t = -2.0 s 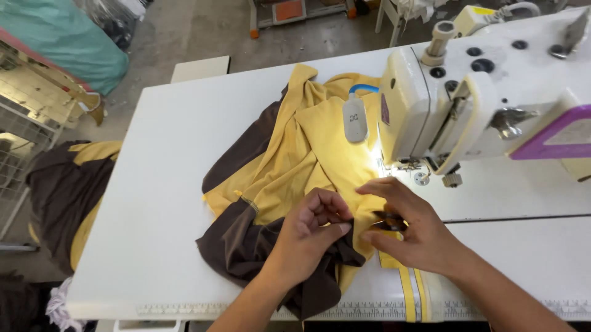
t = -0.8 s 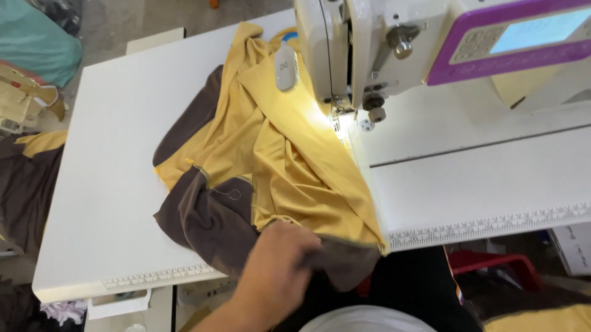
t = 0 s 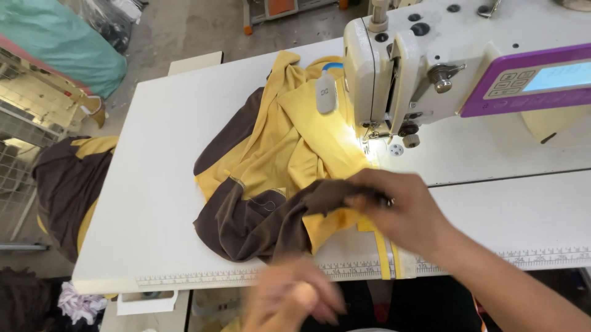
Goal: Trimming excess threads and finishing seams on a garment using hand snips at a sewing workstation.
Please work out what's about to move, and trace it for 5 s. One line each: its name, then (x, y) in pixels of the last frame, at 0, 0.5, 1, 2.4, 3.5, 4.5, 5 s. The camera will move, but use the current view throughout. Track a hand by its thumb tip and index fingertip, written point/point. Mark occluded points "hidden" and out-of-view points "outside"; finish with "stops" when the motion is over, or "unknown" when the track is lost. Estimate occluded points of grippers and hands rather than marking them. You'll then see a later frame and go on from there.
yellow and brown garment: (284, 161) (287, 163) (273, 135) (275, 127) (273, 127) stops
black thread snips: (382, 200) (393, 282) (328, 203) (340, 169) (341, 170) (344, 175) (345, 197)
left hand: (295, 253)/(327, 291) (324, 223)/(326, 205) (307, 162)/(283, 162) (307, 161)/(300, 152) (307, 162)/(302, 154) (309, 162)/(306, 156) (311, 175)/(306, 163)
right hand: (362, 207)/(348, 198) (399, 264)/(371, 239) (331, 194)/(314, 167) (335, 175)/(344, 164) (336, 176)/(344, 164) (331, 177)/(335, 162) (359, 192)/(338, 177)

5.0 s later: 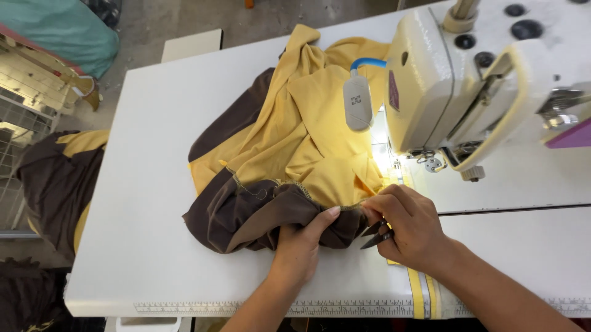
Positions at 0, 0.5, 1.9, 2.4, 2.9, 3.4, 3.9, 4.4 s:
yellow and brown garment: (286, 152) (289, 195) (287, 188) (279, 182) (284, 196) (288, 190) (292, 197) (290, 191)
black thread snips: (377, 234) outside (377, 295) (410, 295) outside outside (437, 320) (410, 236)
left hand: (336, 209)/(327, 188) (312, 271)/(308, 241) (290, 273)/(280, 230) (290, 275)/(270, 222) (322, 296)/(311, 243) (323, 299)/(314, 245) (323, 315)/(309, 248) outside
right hand: (392, 227)/(369, 211) outside (338, 295)/(338, 291) (370, 290)/(368, 298) (344, 309)/(338, 296) (369, 304)/(368, 292) (395, 298)/(394, 286) (383, 253)/(379, 276)

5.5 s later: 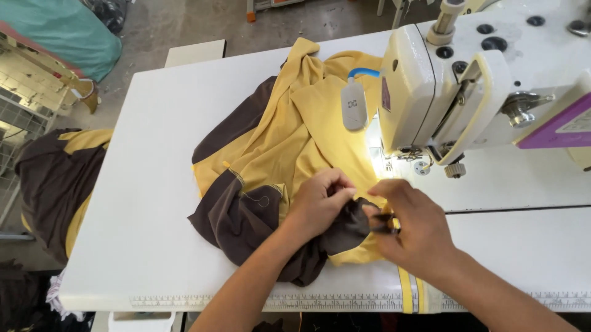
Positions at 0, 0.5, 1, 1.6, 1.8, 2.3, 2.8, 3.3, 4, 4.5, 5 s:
yellow and brown garment: (284, 164) (294, 157) (295, 158) stops
black thread snips: (385, 223) (407, 206) (389, 211) (386, 197) (386, 197) (388, 207) (387, 202) (383, 210) (383, 202) (411, 217) (418, 232)
left hand: (353, 192)/(352, 195) (352, 194)/(354, 196) (353, 188)/(330, 193) (352, 188)/(327, 193) (351, 188)/(327, 192) (353, 189)/(331, 192) (353, 202)/(359, 182) (351, 205)/(361, 176) (353, 208)/(366, 178) (359, 213)/(375, 183) (364, 213)/(372, 182)
right hand: (371, 213)/(370, 199) (380, 203)/(379, 197) (373, 215)/(383, 197) (383, 200)/(393, 192) (382, 200)/(392, 192) (376, 211)/(388, 201) (378, 206)/(393, 200) (375, 211)/(393, 203) (375, 206)/(392, 200) (399, 198)/(394, 206) (397, 207)/(392, 202)

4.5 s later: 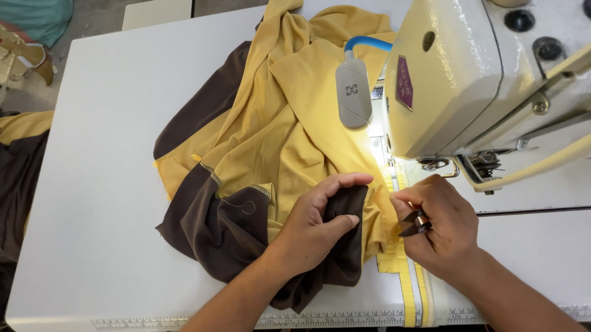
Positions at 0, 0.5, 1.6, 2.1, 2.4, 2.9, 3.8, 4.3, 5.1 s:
yellow and brown garment: (274, 157) (274, 156) (267, 299) (262, 301) (204, 279) (279, 279) (281, 295) outside (291, 227)
black thread snips: (416, 224) (422, 241) outside outside hidden (512, 309) (361, 314) (400, 292) outside
left hand: (353, 218)/(372, 181) (359, 219)/(369, 180) outside outside outside (263, 234)/(272, 181) (261, 299)/(270, 300) outside/(168, 301) (249, 198)/(282, 185)
right hand: (402, 200)/(395, 210) (399, 210)/(392, 203) outside outside unknown

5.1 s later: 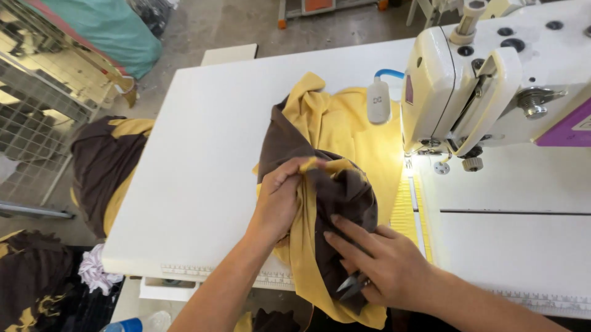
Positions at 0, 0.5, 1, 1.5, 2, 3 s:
yellow and brown garment: (328, 189) (348, 174) (346, 162) stops
black thread snips: (353, 285) (393, 211) (394, 223) (395, 208) (398, 207) (401, 188)
left hand: (300, 166)/(325, 159) (346, 151)/(354, 153) (358, 163)/(364, 139) (367, 169)/(372, 150) (369, 167)/(362, 162) (376, 180)/(384, 154)
right hand: (351, 257)/(332, 228) (395, 204)/(378, 174) (384, 207)/(370, 189) (384, 195)/(381, 177) (371, 203)/(392, 212) (392, 187)/(418, 193)

